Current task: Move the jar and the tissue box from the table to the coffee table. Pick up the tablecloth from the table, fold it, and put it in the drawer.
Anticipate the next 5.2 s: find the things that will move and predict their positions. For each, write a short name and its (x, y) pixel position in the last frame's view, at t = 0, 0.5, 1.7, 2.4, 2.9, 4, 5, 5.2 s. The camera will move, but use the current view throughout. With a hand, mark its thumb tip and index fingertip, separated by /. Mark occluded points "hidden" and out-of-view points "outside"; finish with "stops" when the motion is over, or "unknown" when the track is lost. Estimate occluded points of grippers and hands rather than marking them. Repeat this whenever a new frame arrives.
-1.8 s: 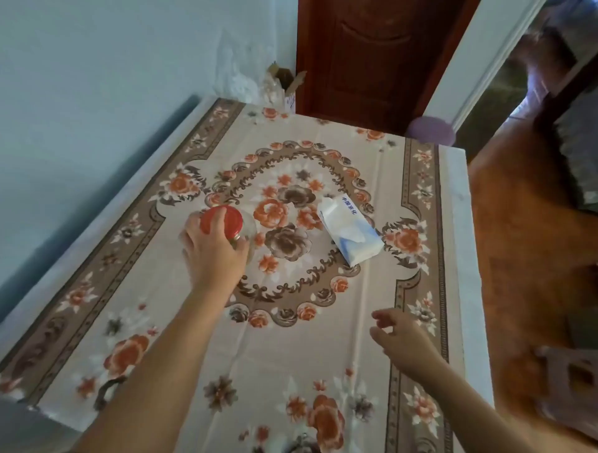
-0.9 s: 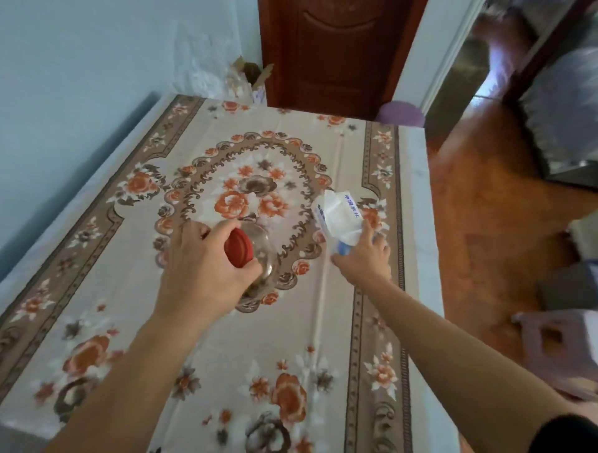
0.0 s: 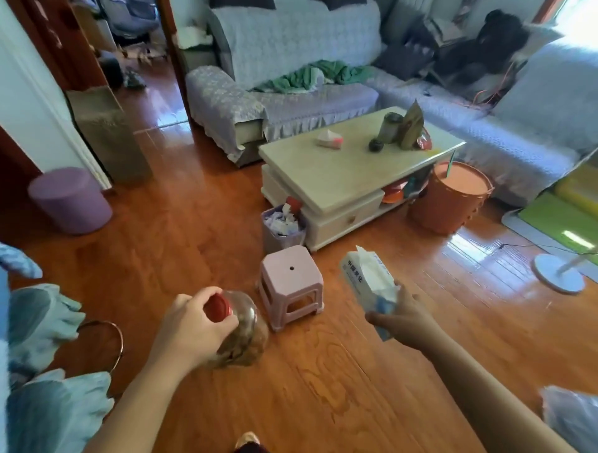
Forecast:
glass jar with red lid: (234, 327) (318, 200) (356, 138) (369, 118) (375, 117) (372, 118) hidden hidden
blue and white tissue pack: (372, 286) (409, 195) (399, 146) (402, 148) (402, 148) (402, 148) hidden hidden
small round black container: (376, 145) (376, 145) (376, 145) (379, 142) (387, 136) (384, 139) hidden hidden
left hand: (236, 315)/(221, 289) (327, 187)/(314, 175) (362, 133)/(355, 126) (374, 114)/(366, 110) (376, 111)/(367, 109) (346, 157)/(341, 160) (435, 247)/(429, 242) (443, 325)/(435, 316)
right hand: (366, 315)/(395, 279) (404, 207)/(425, 195) (397, 148)/(408, 145) (380, 145)/(374, 139) (379, 140)/(374, 136) (352, 128)/(349, 128) (355, 191)/(346, 197) (332, 244)/(322, 253)

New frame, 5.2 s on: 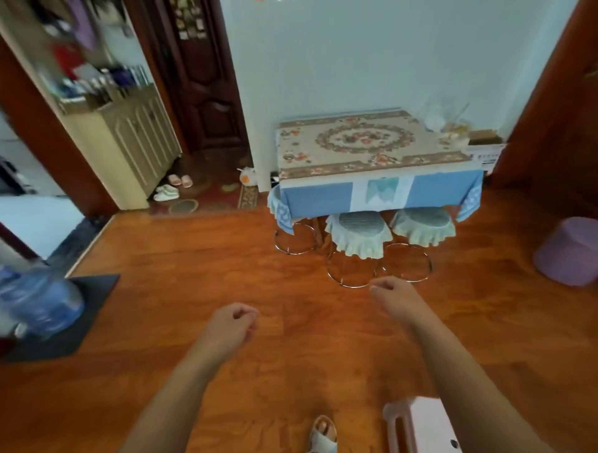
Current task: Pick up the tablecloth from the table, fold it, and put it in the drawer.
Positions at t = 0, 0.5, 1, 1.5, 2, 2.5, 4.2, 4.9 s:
floral tablecloth: (364, 140) (364, 140) (364, 140) (364, 140) (364, 140) (320, 117) (306, 119) (334, 128)
left hand: (253, 311)/(262, 315) (213, 222)/(218, 224) (211, 169)/(214, 171) (232, 153)/(233, 155) (250, 153)/(250, 154) (241, 150)/(241, 152) (265, 139)/(267, 144) (312, 166)/(315, 168)
right hand: (371, 286)/(368, 282) (293, 188)/(291, 188) (274, 183)/(273, 185) (264, 175)/(261, 178) (263, 188)/(266, 187) (257, 174)/(259, 182) (297, 165)/(301, 172) (351, 173)/(351, 180)

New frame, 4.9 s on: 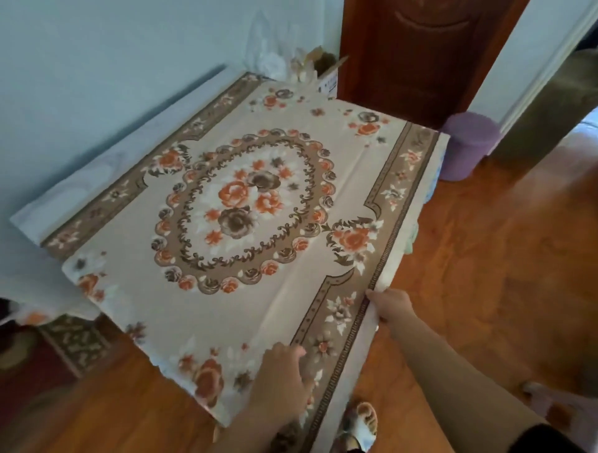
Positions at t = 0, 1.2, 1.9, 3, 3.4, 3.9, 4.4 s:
floral tablecloth: (243, 213) (366, 262) outside outside outside outside outside
left hand: (312, 363)/(305, 347) (477, 406)/(511, 412) unknown
right hand: (366, 290)/(371, 300) outside unknown

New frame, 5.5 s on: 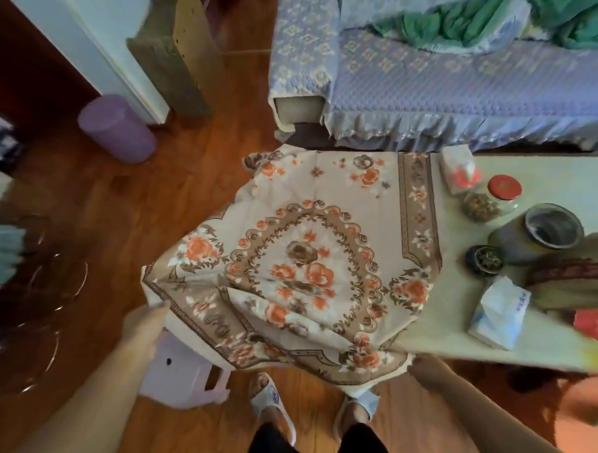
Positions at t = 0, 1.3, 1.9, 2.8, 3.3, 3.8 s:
floral tablecloth: (304, 266) (198, 308) outside (297, 141) (326, 354) (383, 387)
left hand: (173, 302)/(171, 309) (151, 308)/(156, 317) outside (191, 305)/(184, 298) outside/(436, 412) outside
right hand: (411, 365)/(408, 373) (162, 86)/(170, 96) outside outside outside/(423, 431) outside/(551, 426)

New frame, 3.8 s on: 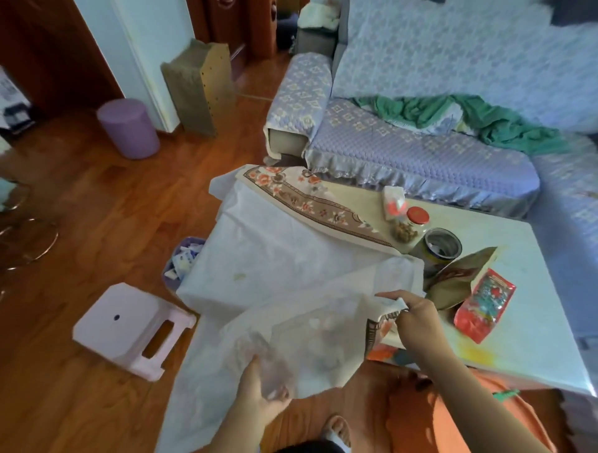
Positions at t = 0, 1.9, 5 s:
floral tablecloth: (290, 290) (258, 414) hidden
left hand: (264, 350)/(274, 364) outside unknown
right hand: (400, 319)/(376, 300) outside unknown

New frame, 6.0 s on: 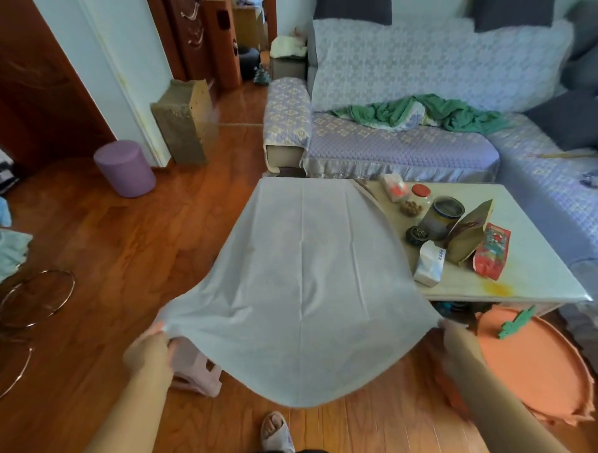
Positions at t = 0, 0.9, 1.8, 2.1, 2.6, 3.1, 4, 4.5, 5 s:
floral tablecloth: (304, 285) (292, 218) (340, 201) (338, 204) (349, 176) (344, 185) (338, 175) (317, 192) (352, 120)
left hand: (171, 331)/(166, 326) (240, 204)/(220, 177) (340, 173)/(337, 179) (333, 178)/(336, 178) (344, 158)/(345, 165) (360, 169)/(343, 137) (352, 181)/(352, 187) (345, 185)/(342, 183) (317, 97)/(302, 97)
right hand: (432, 320)/(434, 323) (389, 188)/(388, 190) (372, 200)/(371, 194) (371, 190)/(375, 185) (363, 158)/(363, 160) (386, 186)/(379, 200) (373, 157)/(377, 176) (336, 171)/(332, 171) (366, 39)/(362, 40)

